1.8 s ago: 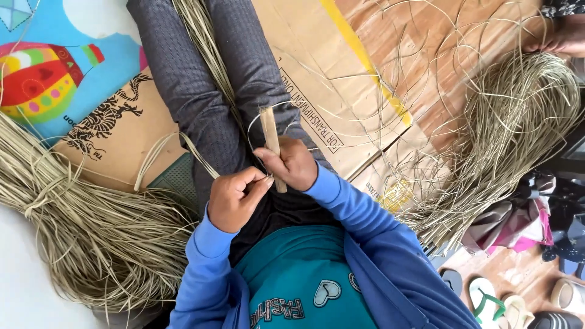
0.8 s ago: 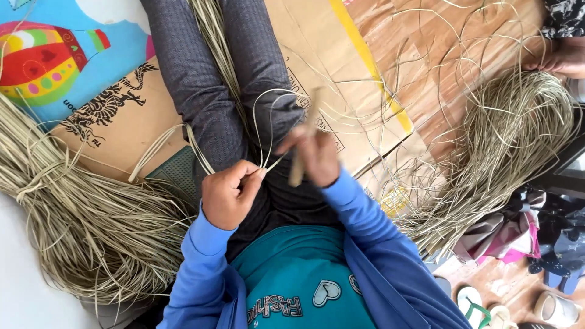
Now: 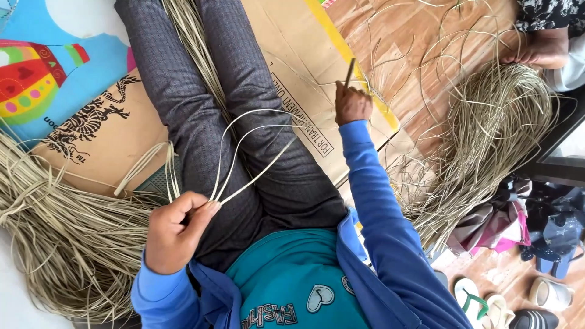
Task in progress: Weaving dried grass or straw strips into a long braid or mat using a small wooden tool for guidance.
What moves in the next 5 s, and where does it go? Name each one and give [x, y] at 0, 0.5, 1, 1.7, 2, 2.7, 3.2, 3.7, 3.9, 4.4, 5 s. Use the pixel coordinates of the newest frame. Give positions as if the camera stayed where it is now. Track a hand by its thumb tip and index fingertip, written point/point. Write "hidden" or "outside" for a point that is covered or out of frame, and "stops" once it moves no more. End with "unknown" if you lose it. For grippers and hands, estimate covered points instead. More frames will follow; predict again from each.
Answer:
flat wooden stick tool: [346, 82] [265, 177] [312, 120] [304, 174] [284, 181] [302, 97] [345, 88] [270, 128] [295, 99] [367, 74] [286, 153]
small bunch of dried grass strips: [216, 203] [250, 186] [191, 196] [259, 173] [265, 183] [255, 203] [231, 195] [260, 191] [247, 209] [218, 198] [256, 162]
left hand: [216, 207]/[212, 216] [245, 188]/[244, 198] [188, 198]/[189, 208] [255, 173]/[259, 180] [262, 180]/[258, 193] [256, 206]/[250, 217] [230, 199]/[229, 205] [257, 192]/[253, 206] [246, 208]/[242, 224] [218, 202]/[218, 209] [254, 166]/[259, 173]
right hand: [337, 82]/[341, 100] [263, 173]/[252, 173] [304, 132]/[309, 130] [278, 168]/[284, 179] [262, 200]/[267, 175] [288, 97]/[306, 117] [332, 78]/[341, 74] [255, 130]/[277, 142] [283, 97]/[299, 118] [351, 65]/[357, 80] [263, 160]/[256, 164]

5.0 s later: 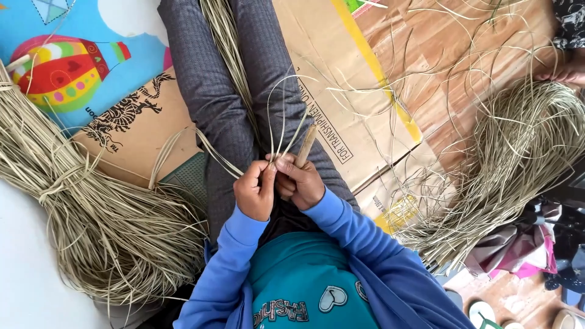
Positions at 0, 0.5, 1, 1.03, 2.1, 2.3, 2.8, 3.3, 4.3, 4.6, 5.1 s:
flat wooden stick tool: [303, 154] [298, 151] [292, 159] [293, 158] [286, 161] [286, 163] [275, 168] [270, 172] [286, 145] [279, 147] [275, 159]
small bunch of dried grass strips: [273, 160] [277, 155] [270, 164] [269, 165] [264, 163] [263, 162] [252, 166] [248, 172] [264, 152] [259, 147] [251, 161]
left hand: [272, 164]/[275, 171] [272, 151]/[261, 140] [166, 89]/[166, 89] [149, 86]/[148, 83] [260, 164]/[256, 155] [258, 161]/[258, 155] [232, 137]/[235, 134] [189, 100]/[192, 99] [184, 96]/[173, 97] [262, 150]/[261, 143] [227, 119]/[228, 117]
right hand: [280, 159]/[273, 163] [279, 157]/[278, 160] [278, 167]/[277, 167] [280, 167]/[277, 166] [269, 166]/[267, 167] [268, 167]/[267, 169] [257, 173]/[257, 174] [253, 180]/[253, 181] [269, 157]/[268, 160] [263, 153]/[262, 164] [259, 167]/[257, 168]

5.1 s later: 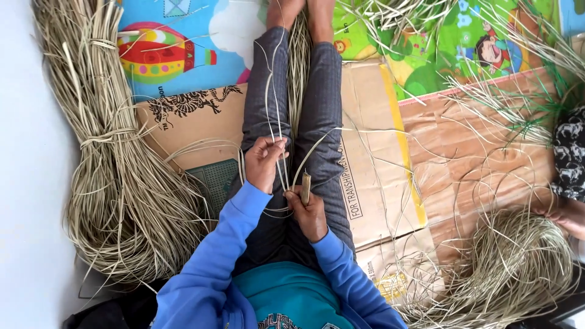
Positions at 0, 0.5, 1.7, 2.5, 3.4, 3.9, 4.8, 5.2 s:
flat wooden stick tool: [305, 192] [300, 205] [332, 190] [374, 183] [367, 200] [339, 179] [419, 191] [344, 204]
small bunch of dried grass strips: [285, 186] [282, 205] [310, 181] [290, 177] [326, 190] [323, 197] [281, 213] [320, 215]
left hand: [281, 143]/[281, 142] [259, 104]/[259, 99] [305, 191]/[305, 187] [245, 182]/[240, 190] [322, 188]/[316, 195] [321, 200]/[315, 203] [274, 220]/[273, 220] [305, 214]/[306, 213]
right hand: [289, 193]/[287, 193] [287, 214]/[285, 214] [311, 179]/[306, 176] [366, 170]/[358, 167] [370, 192]/[341, 189] [332, 179]/[334, 200] [420, 180]/[407, 187] [332, 202]/[334, 213]

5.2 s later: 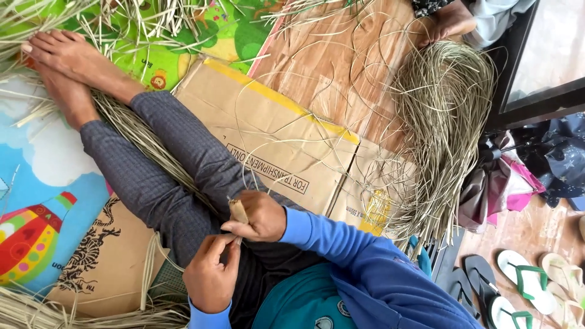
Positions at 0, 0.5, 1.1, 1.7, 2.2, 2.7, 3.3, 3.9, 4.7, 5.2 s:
flat wooden stick tool: [240, 216] [227, 222] [255, 192] [262, 143] [290, 133] [265, 185] [302, 143] [244, 245] [253, 189] [296, 139]
small bunch of dried grass strips: [238, 238] [232, 239] [236, 231] [246, 248] [232, 250] [209, 260] [178, 274] [228, 251] [232, 272] [214, 281]
left hand: [233, 244]/[232, 242] [234, 245]/[228, 246] [238, 231]/[235, 231] [244, 248]/[244, 251] [230, 253]/[233, 256] [207, 262]/[210, 264] [171, 278]/[175, 279] [225, 259]/[223, 260] [228, 277]/[229, 279] [210, 285]/[211, 287]
right hand: [225, 227]/[242, 228] [216, 231]/[233, 224] [237, 192]/[246, 207] [255, 145]/[272, 156] [273, 130]/[276, 132] [264, 191]/[259, 189] [299, 151]/[304, 145] [245, 237]/[234, 236] [259, 190]/[255, 186] [290, 144]/[289, 140]

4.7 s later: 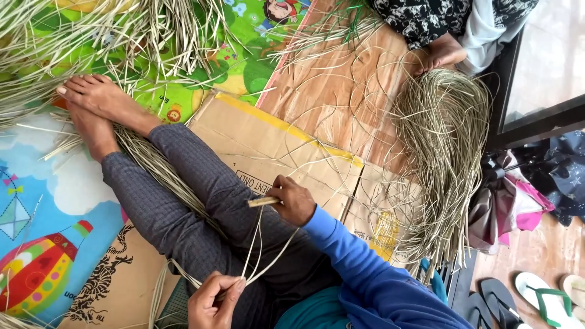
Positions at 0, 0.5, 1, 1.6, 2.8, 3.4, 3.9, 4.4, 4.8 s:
flat wooden stick tool: [266, 201] [307, 153] [272, 221] [255, 233] [257, 194] [308, 129] [244, 233] [298, 143] [303, 152]
small bunch of dried grass strips: [245, 281] [228, 290] [240, 258] [247, 246] [262, 236] [224, 301] [242, 254] [232, 300] [233, 275]
left hand: [242, 285]/[243, 287] [224, 293]/[224, 295] [237, 264]/[236, 261] [252, 254]/[248, 252] [258, 241]/[255, 247] [216, 303]/[215, 314] [242, 261]/[240, 265] [228, 301]/[228, 311] [233, 284]/[230, 284]
right hand: [271, 202]/[268, 198] [301, 158]/[300, 155] [258, 228]/[261, 227] [242, 239]/[255, 234] [248, 198]/[263, 197] [298, 127]/[312, 139] [230, 237]/[249, 239] [290, 144]/[303, 157] [292, 150]/[288, 155]

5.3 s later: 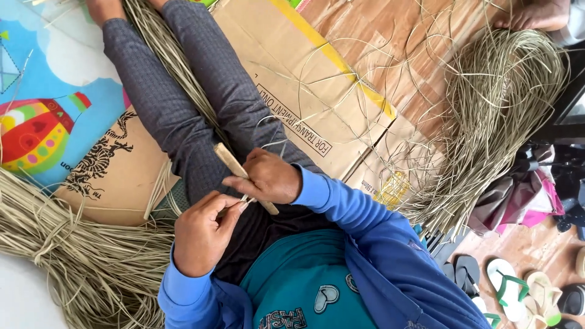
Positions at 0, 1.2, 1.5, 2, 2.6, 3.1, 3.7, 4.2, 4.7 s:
flat wooden stick tool: [245, 178] [287, 115] [282, 121] [305, 123] [311, 124] [297, 146] [306, 144] [307, 147] [303, 145]
small bunch of dried grass strips: [245, 200] [169, 173] [225, 155] [254, 157] [261, 161] [265, 161] stops
right hand: [231, 186]/[252, 185] [272, 113]/[293, 136] [268, 123]/[294, 139] [290, 119]/[312, 137] [294, 118]/[313, 133] [280, 157]/[279, 155] stops

